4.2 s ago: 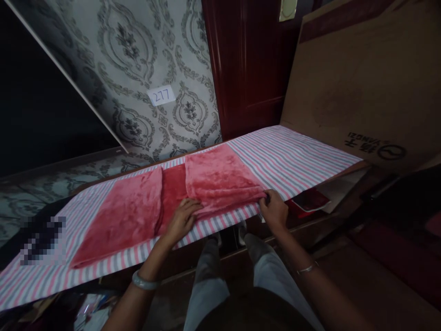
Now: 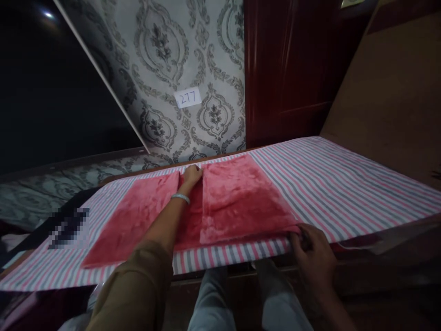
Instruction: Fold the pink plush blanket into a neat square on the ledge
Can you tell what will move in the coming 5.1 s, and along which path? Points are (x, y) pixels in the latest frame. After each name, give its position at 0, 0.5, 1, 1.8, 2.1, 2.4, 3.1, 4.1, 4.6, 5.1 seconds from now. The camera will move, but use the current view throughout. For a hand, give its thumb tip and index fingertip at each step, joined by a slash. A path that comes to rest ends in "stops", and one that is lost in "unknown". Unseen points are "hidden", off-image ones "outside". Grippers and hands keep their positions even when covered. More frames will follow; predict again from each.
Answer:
right hand: (296, 233)/(296, 227) (299, 235)/(297, 228) (252, 240)/(243, 223) (230, 229)/(225, 219) (225, 241)/(216, 219) (224, 232)/(213, 218) (224, 237)/(210, 221) (248, 193)/(248, 180) (236, 168)/(236, 159) (238, 172)/(239, 165)

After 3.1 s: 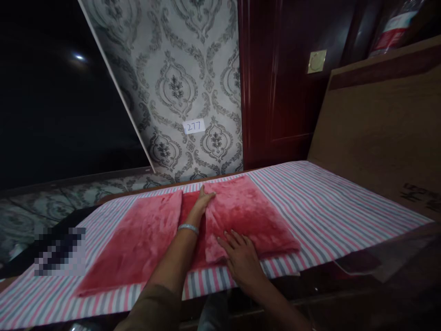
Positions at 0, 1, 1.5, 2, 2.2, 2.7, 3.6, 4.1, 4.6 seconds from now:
left hand: (216, 193)/(208, 185) (233, 202)/(226, 192) (234, 203)/(226, 192) (232, 201)/(224, 193) (220, 195)/(213, 186) (211, 190)/(208, 184) (230, 196)/(223, 187) unknown
right hand: (229, 257)/(215, 239) (250, 212)/(249, 199) (238, 188)/(237, 179) (239, 191)/(240, 185) stops

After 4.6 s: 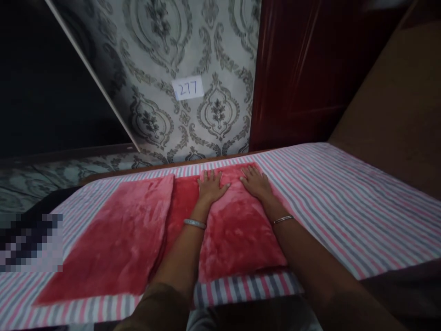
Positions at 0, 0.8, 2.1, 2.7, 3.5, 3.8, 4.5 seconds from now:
left hand: (229, 183)/(220, 173) (234, 235)/(231, 211) (207, 236)/(208, 212) (207, 235)/(207, 212) (206, 234)/(204, 213) (206, 235)/(203, 213) (224, 255)/(221, 229)
right hand: (241, 177)/(242, 169) (259, 235)/(257, 213) (260, 236)/(257, 215) (264, 232)/(262, 211) (252, 232)/(253, 210) stops

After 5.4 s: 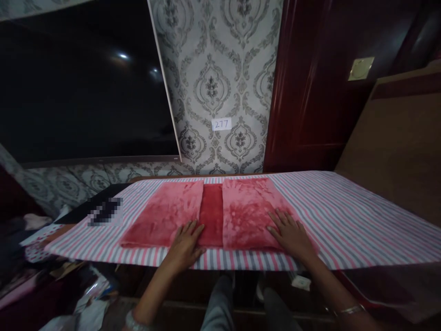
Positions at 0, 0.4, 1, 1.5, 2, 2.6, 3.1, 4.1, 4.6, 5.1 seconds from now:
left hand: (200, 248)/(203, 225) (196, 242)/(209, 231) (195, 230)/(203, 227) (200, 250)/(211, 235) (195, 200)/(193, 193) (199, 186)/(200, 183) (200, 187)/(202, 187) (207, 188)/(204, 183) (208, 214)/(204, 201) (207, 214)/(206, 203)
right hand: (269, 227)/(269, 213) (269, 228)/(269, 213) (293, 220)/(295, 212) (300, 225)/(302, 217) (247, 198)/(248, 188) (233, 183)/(230, 176) (229, 184)/(226, 183) (219, 191)/(223, 184) (220, 219)/(222, 205) (220, 219)/(221, 205)

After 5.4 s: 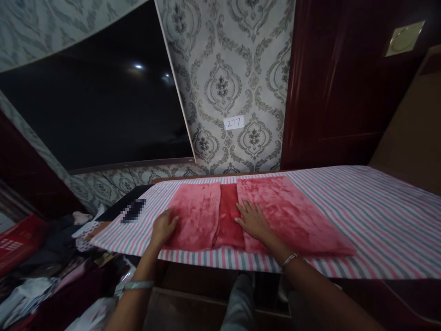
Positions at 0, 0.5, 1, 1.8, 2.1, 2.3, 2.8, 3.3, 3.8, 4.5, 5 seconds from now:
pink plush blanket: (229, 214) (229, 214) (230, 213) (232, 212) (251, 211) (262, 209) (258, 206) (263, 208) (272, 205) stops
left hand: (177, 217)/(176, 209) (167, 226)/(161, 222) (161, 232)/(156, 228) (178, 211)/(173, 206) (234, 179)/(233, 173) (291, 220)/(298, 214) (271, 228)/(281, 215) (293, 235)/(303, 223) (254, 237)/(261, 217) (245, 234)/(253, 221) (269, 247)/(273, 240)
right hand: (236, 218)/(237, 205) (236, 216)/(238, 203) (200, 257)/(200, 232) (201, 238)/(201, 220) (260, 180)/(249, 179) (309, 187)/(288, 188) (286, 191)/(285, 174) (301, 196)/(299, 184) (315, 208)/(316, 193) (319, 215)/(316, 201) (319, 215)/(316, 207)

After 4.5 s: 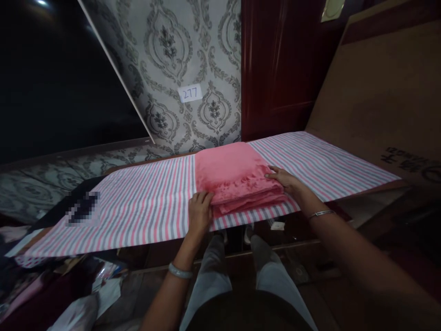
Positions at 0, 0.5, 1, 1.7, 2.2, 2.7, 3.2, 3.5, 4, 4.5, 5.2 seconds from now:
left hand: (206, 206)/(213, 194) (225, 212)/(228, 205) (214, 208)/(218, 207) (221, 205)/(222, 204) (221, 211)/(216, 212) (217, 206)/(214, 201) (215, 203)/(217, 202) (214, 201)/(215, 201) (214, 202)/(216, 202) (215, 208)/(216, 205) (217, 207)/(220, 205)
right hand: (263, 178)/(263, 167) (264, 178)/(262, 172) (262, 179)/(261, 173) (256, 194)/(245, 180) (254, 188)/(243, 183) (255, 192)/(243, 186) (254, 193)/(244, 187) (256, 192)/(245, 182) (250, 192)/(245, 195) (251, 196)/(247, 197) (252, 197)/(249, 198)

